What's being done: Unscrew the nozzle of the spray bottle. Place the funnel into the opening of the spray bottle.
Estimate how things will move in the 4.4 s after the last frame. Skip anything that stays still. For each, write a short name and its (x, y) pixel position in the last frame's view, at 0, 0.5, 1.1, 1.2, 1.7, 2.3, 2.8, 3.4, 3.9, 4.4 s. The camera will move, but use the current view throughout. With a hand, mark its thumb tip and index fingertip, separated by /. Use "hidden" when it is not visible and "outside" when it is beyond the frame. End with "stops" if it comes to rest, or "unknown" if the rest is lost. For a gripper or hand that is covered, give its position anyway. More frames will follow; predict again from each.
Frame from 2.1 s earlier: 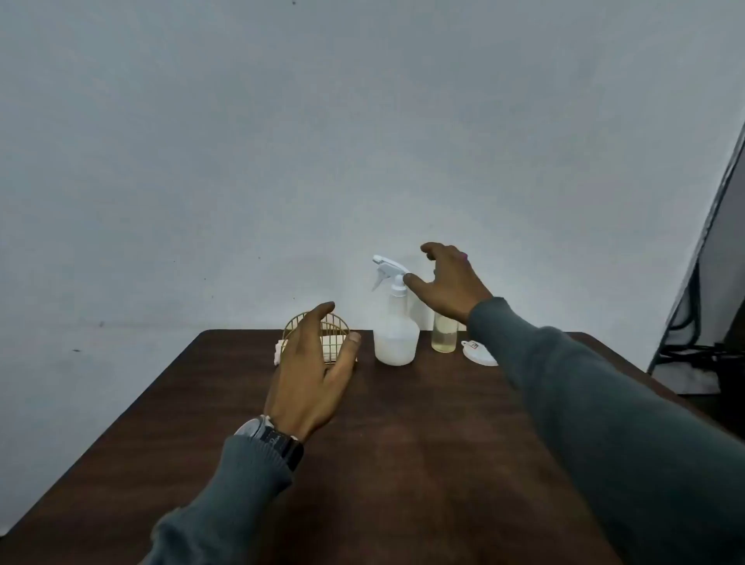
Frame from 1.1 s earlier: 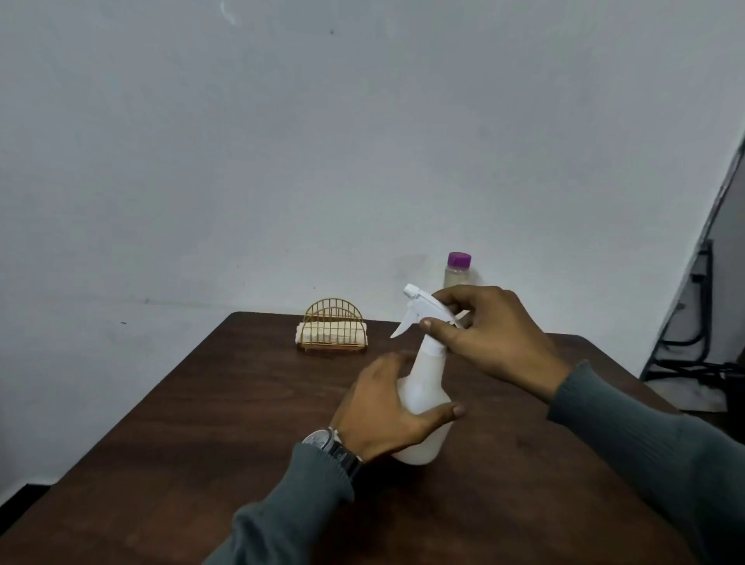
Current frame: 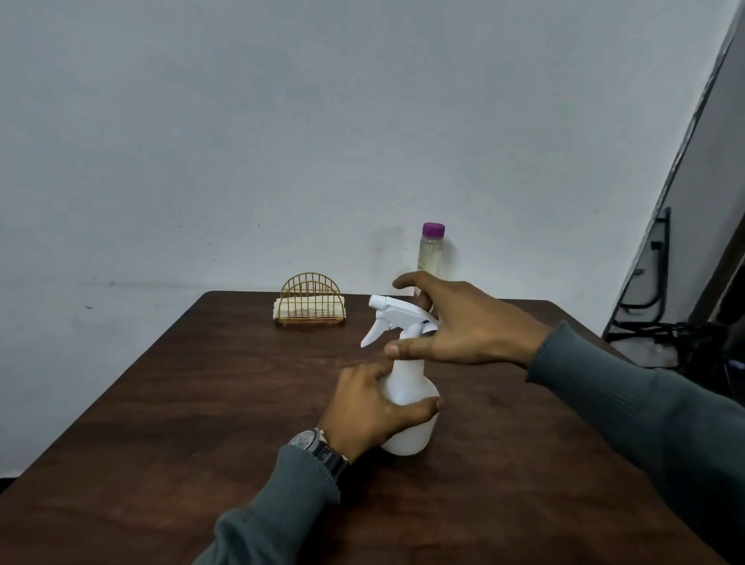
white plastic spray bottle body: (409, 410) (407, 409) (408, 409) (408, 409) (408, 407) (406, 404) (408, 404) (339, 355) (293, 317) (289, 331)
white trigger nozzle with tube: (399, 318) (400, 309) (402, 311) (400, 311) (401, 309) (414, 307) (412, 310) (489, 275) (484, 305) (489, 340)
left hand: (439, 396)/(409, 391) (438, 396)/(411, 385) (440, 397)/(409, 395) (441, 398)/(411, 392) (438, 397)/(401, 397) (437, 393)/(410, 381) (439, 396)/(412, 382) (361, 356)/(342, 330) (322, 341)/(315, 306) (312, 337)/(292, 312)
right hand: (391, 355)/(390, 283) (408, 351)/(383, 286) (403, 346)/(385, 277) (410, 352)/(382, 285) (404, 354)/(383, 284) (415, 335)/(400, 304) (406, 339)/(406, 319) (463, 295)/(470, 271) (457, 314)/(473, 294) (465, 339)/(498, 297)

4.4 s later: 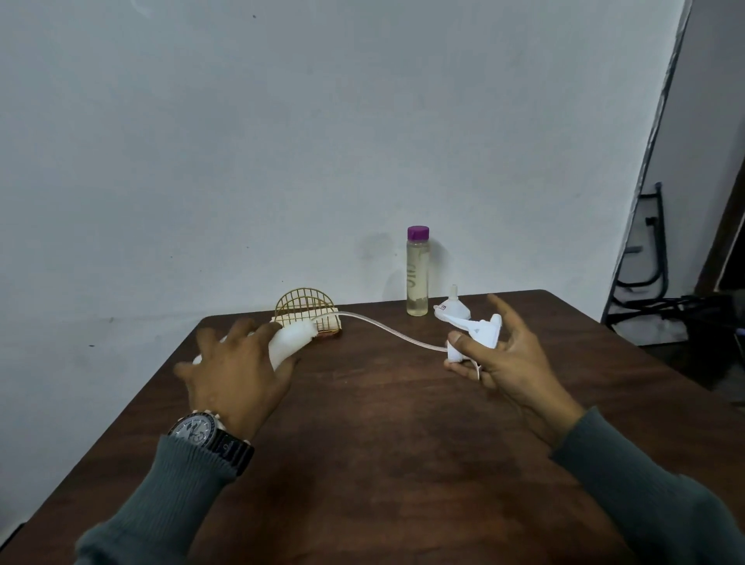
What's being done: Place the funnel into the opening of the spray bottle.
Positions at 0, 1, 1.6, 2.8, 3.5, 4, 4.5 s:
white plastic spray bottle body: (275, 350) (315, 406) (342, 414) (348, 409) (344, 391) (344, 396) (342, 399)
white trigger nozzle with tube: (475, 337) (526, 375) (533, 392) (476, 405) stops
white plastic funnel: (453, 308) (453, 308) (453, 308) (453, 308) (445, 310) (437, 307) (446, 427)
left hand: (299, 353)/(278, 330) (336, 368)/(311, 358) (360, 386)/(349, 378) (382, 422)/(356, 385) (377, 415)/(354, 369) (375, 411)/(351, 375) (370, 406)/(347, 370)
right hand: (449, 338)/(479, 294) (505, 361)/(541, 348) (530, 386)/(544, 374) (434, 312)/(446, 297) (443, 298)/(448, 290) (449, 297)/(445, 290) (455, 410)/(443, 397)

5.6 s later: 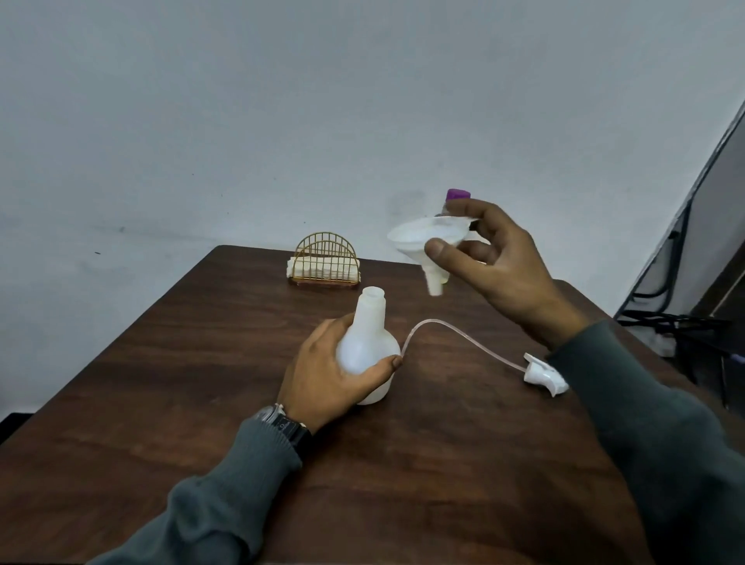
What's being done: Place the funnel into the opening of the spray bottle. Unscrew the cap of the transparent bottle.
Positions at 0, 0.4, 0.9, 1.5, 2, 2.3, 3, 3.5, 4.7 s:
white plastic spray bottle body: (369, 350) (370, 350) (369, 350) (375, 354) (376, 354) (364, 371) stops
white plastic funnel: (428, 243) (396, 238) (376, 266) (382, 267) (390, 268) (395, 264) stops
tall transparent bottle: (451, 221) (451, 221) (451, 221) (451, 221) (451, 221) (451, 221) (447, 242) (449, 238) (447, 489)
purple screw cap: (459, 196) (459, 196) (459, 196) (459, 196) (459, 196) (459, 196) (459, 196) (469, 191) (452, 325)
left hand: (395, 358)/(368, 317) (398, 358)/(369, 318) (398, 357)/(371, 318) (402, 362)/(378, 316) (403, 363)/(380, 316) (377, 339)/(346, 287) (324, 306)/(335, 290) (337, 309)/(337, 294) (513, 369)/(527, 264)
right hand: (426, 249)/(443, 210) (398, 257)/(415, 217) (379, 290)/(400, 240) (384, 306)/(398, 246) (384, 308)/(405, 240) (432, 305)/(458, 239) (437, 221)/(477, 205) (442, 218)/(467, 203) (415, 442)/(421, 374)

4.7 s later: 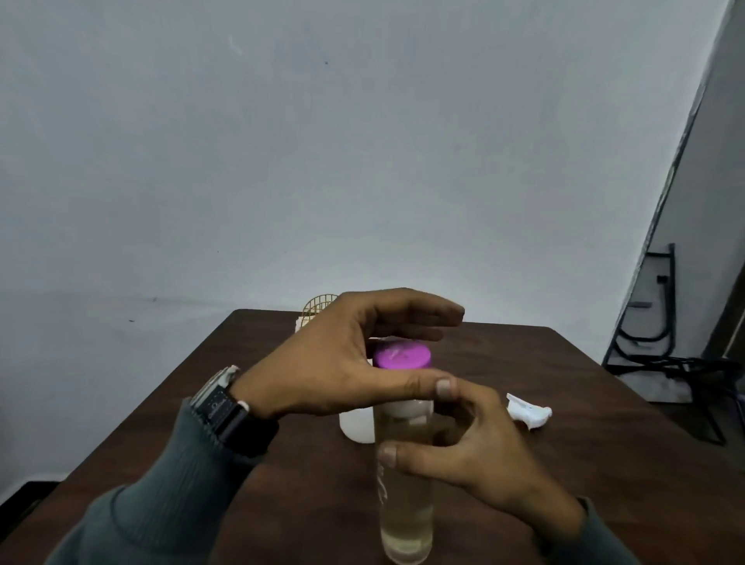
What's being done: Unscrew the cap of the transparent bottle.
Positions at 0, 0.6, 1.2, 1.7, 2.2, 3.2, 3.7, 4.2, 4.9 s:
tall transparent bottle: (405, 472) (389, 462) (388, 461) (381, 457) (387, 460) (396, 456) (401, 453) stops
purple screw cap: (402, 356) (392, 366) (396, 359) (381, 362) (388, 370) (401, 367) (410, 358) (416, 359) (418, 357)
left hand: (439, 382)/(449, 315) (412, 401)/(427, 356) (432, 386)/(424, 351) (401, 394)/(387, 331) (405, 413)/(403, 326) (435, 411)/(424, 317) (426, 388)/(420, 304) (424, 405)/(406, 297) (430, 384)/(437, 332)
right hand: (386, 445)/(390, 396) (372, 447)/(383, 409) (372, 440)/(379, 400) (357, 443)/(366, 393) (364, 449)/(370, 395) (372, 444)/(381, 391) (380, 441)/(386, 386) (382, 439)/(387, 384) (382, 438)/(391, 389)

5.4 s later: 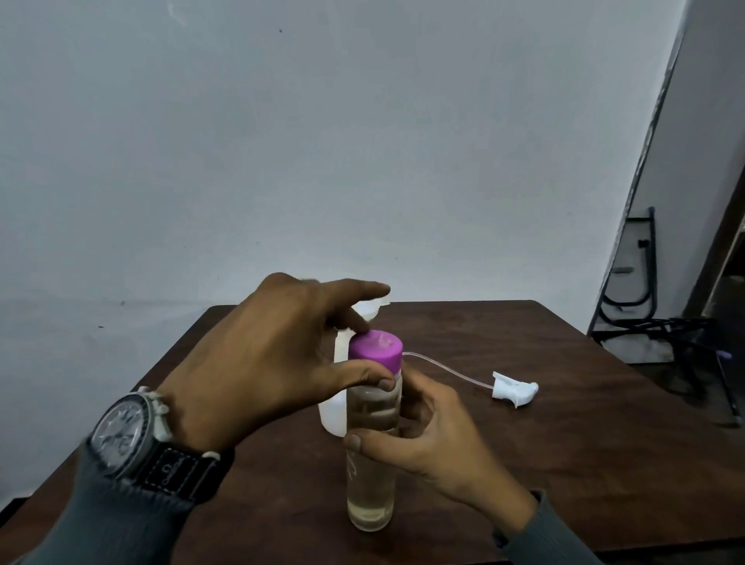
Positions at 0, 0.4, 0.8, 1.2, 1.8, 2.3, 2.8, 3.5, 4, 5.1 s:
left hand: (400, 384)/(395, 284) (404, 397)/(409, 285) (386, 382)/(406, 286) (403, 386)/(383, 268) (407, 382)/(340, 273) (413, 408)/(336, 281) (411, 408)/(334, 283) (410, 409)/(334, 284) (409, 408)/(330, 286) (395, 447)/(373, 389)
right hand: (353, 434)/(357, 376) (354, 438)/(360, 384) (355, 436)/(362, 386) (353, 444)/(359, 387) (354, 339)/(345, 328) (363, 365)/(332, 311) (355, 377)/(317, 313) (338, 364)/(331, 346) (355, 356)/(333, 333) (360, 368)/(319, 326)

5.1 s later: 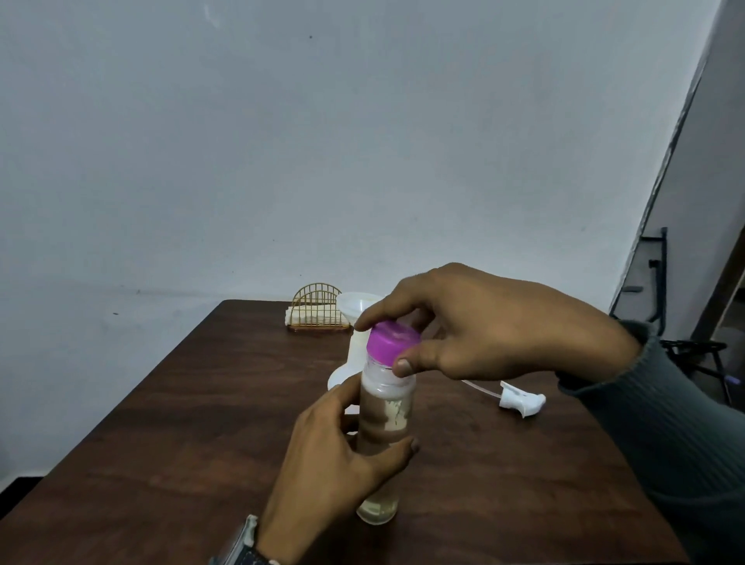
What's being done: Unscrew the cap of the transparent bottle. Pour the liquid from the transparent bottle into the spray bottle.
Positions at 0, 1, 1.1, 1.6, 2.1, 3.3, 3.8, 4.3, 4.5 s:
tall transparent bottle: (383, 440) (367, 430) (368, 427) (368, 427) (403, 422) (445, 351) (448, 340) (450, 333) (451, 331)
purple screw cap: (393, 344) (456, 425) stops
left hand: (411, 446)/(391, 388) (401, 462)/(378, 396) (405, 470)/(355, 363) (354, 362)/(305, 306) (394, 309)/(348, 263) (382, 329)/(346, 275) (383, 327)/(332, 271) (382, 327)/(335, 279) (381, 327)/(338, 282)
right hand: (385, 365)/(347, 323) (441, 445)/(463, 390) (418, 448)/(440, 380) (352, 458)/(374, 379) (392, 451)/(408, 381) (432, 361)/(427, 308) (432, 350)/(420, 315) (434, 341)/(428, 313) (432, 340)/(426, 303)

